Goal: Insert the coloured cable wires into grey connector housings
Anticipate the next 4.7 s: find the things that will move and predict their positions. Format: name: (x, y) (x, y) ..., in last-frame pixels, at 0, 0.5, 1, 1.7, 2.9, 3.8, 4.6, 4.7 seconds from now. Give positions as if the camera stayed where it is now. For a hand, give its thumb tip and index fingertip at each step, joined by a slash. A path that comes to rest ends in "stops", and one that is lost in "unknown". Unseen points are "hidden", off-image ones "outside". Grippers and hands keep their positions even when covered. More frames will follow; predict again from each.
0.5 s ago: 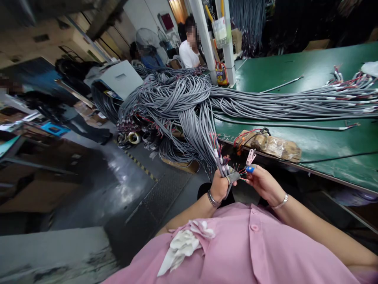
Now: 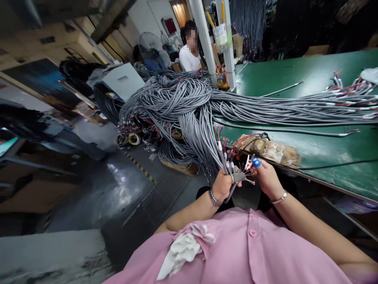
bunch of grey cables with coloured wire ends: (227, 166) (229, 166) (225, 169) (228, 168) (231, 169) (224, 174) (231, 174) (229, 174)
left hand: (244, 173)/(240, 181) (246, 174)/(240, 182) (241, 175)/(239, 184) (244, 173)/(242, 182) (245, 173)/(240, 183) (240, 177)/(237, 187) (245, 182)/(242, 189) (245, 181)/(240, 190)
right hand: (255, 159)/(250, 167) (257, 153)/(248, 159) (255, 157)/(247, 161) (254, 158)/(249, 160) (253, 158)/(247, 160) (255, 159)/(249, 161) (242, 175)/(243, 177) (242, 174)/(243, 177)

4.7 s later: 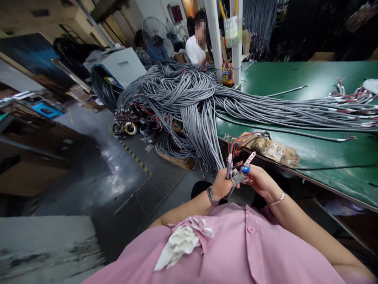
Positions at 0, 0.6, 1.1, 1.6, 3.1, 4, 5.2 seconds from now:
left hand: (245, 177)/(239, 185) (245, 169)/(242, 178) (247, 170)/(243, 180) (244, 174)/(239, 183) (242, 171)/(239, 180) (243, 168)/(241, 178) (241, 173)/(237, 181)
right hand: (242, 170)/(243, 173) (256, 157)/(251, 163) (258, 153)/(247, 157) (249, 171)/(245, 172) (261, 153)/(248, 159) (255, 155)/(250, 158) (258, 157)/(249, 161)

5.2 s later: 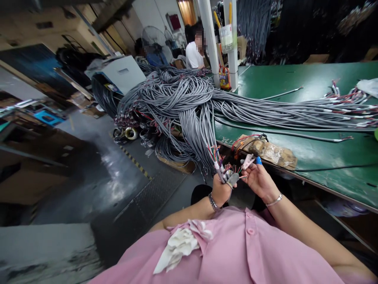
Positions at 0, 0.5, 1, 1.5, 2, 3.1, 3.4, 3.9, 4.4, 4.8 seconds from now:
bunch of grey cables with coloured wire ends: (221, 173) (230, 175) (224, 172) (227, 173) (235, 176) (230, 168) (227, 169) (240, 179) (232, 172) (229, 173)
left hand: (239, 175)/(235, 184) (244, 182)/(239, 186) (240, 177)/(239, 187) (244, 179)/(241, 187) (246, 184)/(243, 188) (245, 171)/(243, 182) (242, 174)/(240, 185) (243, 190)/(243, 190) (245, 181)/(243, 187) (242, 186)/(241, 189)
right hand: (256, 159)/(247, 163) (242, 176)/(241, 176) (247, 171)/(248, 172) (245, 174)/(244, 176) (242, 175)/(242, 177) (253, 155)/(239, 160) (257, 158)/(246, 166) (241, 182)/(240, 183) (246, 178)/(245, 180) (241, 174)/(241, 181)

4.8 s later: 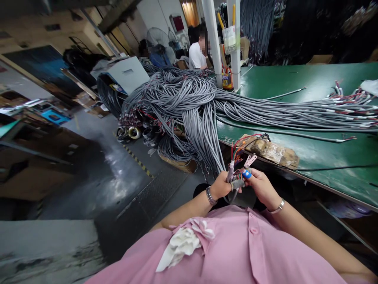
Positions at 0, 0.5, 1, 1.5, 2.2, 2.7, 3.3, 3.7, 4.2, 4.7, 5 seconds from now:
bunch of grey cables with coloured wire ends: (231, 171) (232, 172) (222, 169) (224, 169) (225, 170) (225, 169) (223, 170) (226, 170) (225, 167) (223, 165) (228, 162)
left hand: (244, 184)/(243, 187) (244, 182)/(240, 187) (238, 173)/(239, 180) (239, 176)/(239, 183) (240, 178)/(238, 185) (239, 174)/(239, 182) (238, 175)/(236, 184) (241, 178)/(238, 187) (239, 176)/(236, 185) (239, 174)/(237, 180) (244, 171)/(240, 176)
right hand: (243, 172)/(242, 179) (242, 176)/(243, 178) (244, 179)/(245, 179) (244, 175)/(244, 176) (247, 175)/(243, 177) (243, 177)/(246, 178) (251, 170)/(253, 174) (240, 175)/(240, 175) (249, 170)/(245, 173) (261, 158)/(250, 165) (254, 155)/(248, 159)

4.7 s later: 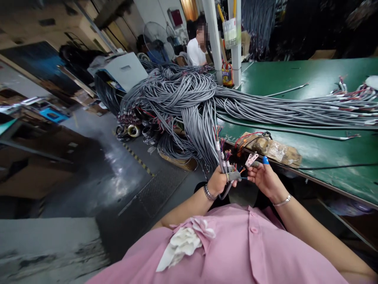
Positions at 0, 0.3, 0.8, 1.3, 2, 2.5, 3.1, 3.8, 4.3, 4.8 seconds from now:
left hand: (240, 174)/(238, 179) (245, 171)/(242, 176) (246, 172)/(241, 181) (244, 170)/(242, 179) (246, 170)/(244, 179) (241, 171)/(242, 179) (246, 168)/(245, 178) (246, 170)/(244, 179) (246, 171)/(245, 179) (247, 168)/(246, 179)
right hand: (263, 157)/(252, 164) (256, 154)/(250, 158) (261, 154)/(249, 160) (258, 154)/(249, 159) stops

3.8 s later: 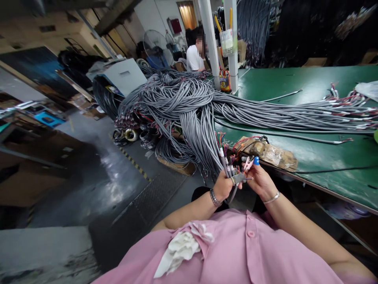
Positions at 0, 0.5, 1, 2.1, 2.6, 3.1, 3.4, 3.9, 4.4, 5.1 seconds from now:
bunch of grey cables with coloured wire ends: (227, 167) (225, 168) (227, 166) (226, 174) (224, 172) (222, 166) (226, 171) (234, 175) (230, 173) (229, 173)
left hand: (244, 174)/(242, 183) (243, 175)/(242, 183) (245, 172)/(243, 183) (243, 184)/(239, 192) (241, 181)/(238, 190) (240, 175)/(238, 180) (243, 178)/(240, 187) (247, 186)/(242, 193) (245, 184)/(243, 189) (243, 185)/(242, 189)
right hand: (254, 159)/(248, 162) (255, 159)/(246, 162) (254, 159)/(246, 163) (245, 179)/(246, 181) (244, 178)/(245, 182) (257, 159)/(247, 165) (250, 173)/(247, 178) (250, 173)/(249, 176) (247, 176)/(248, 178) (243, 179)/(244, 181)

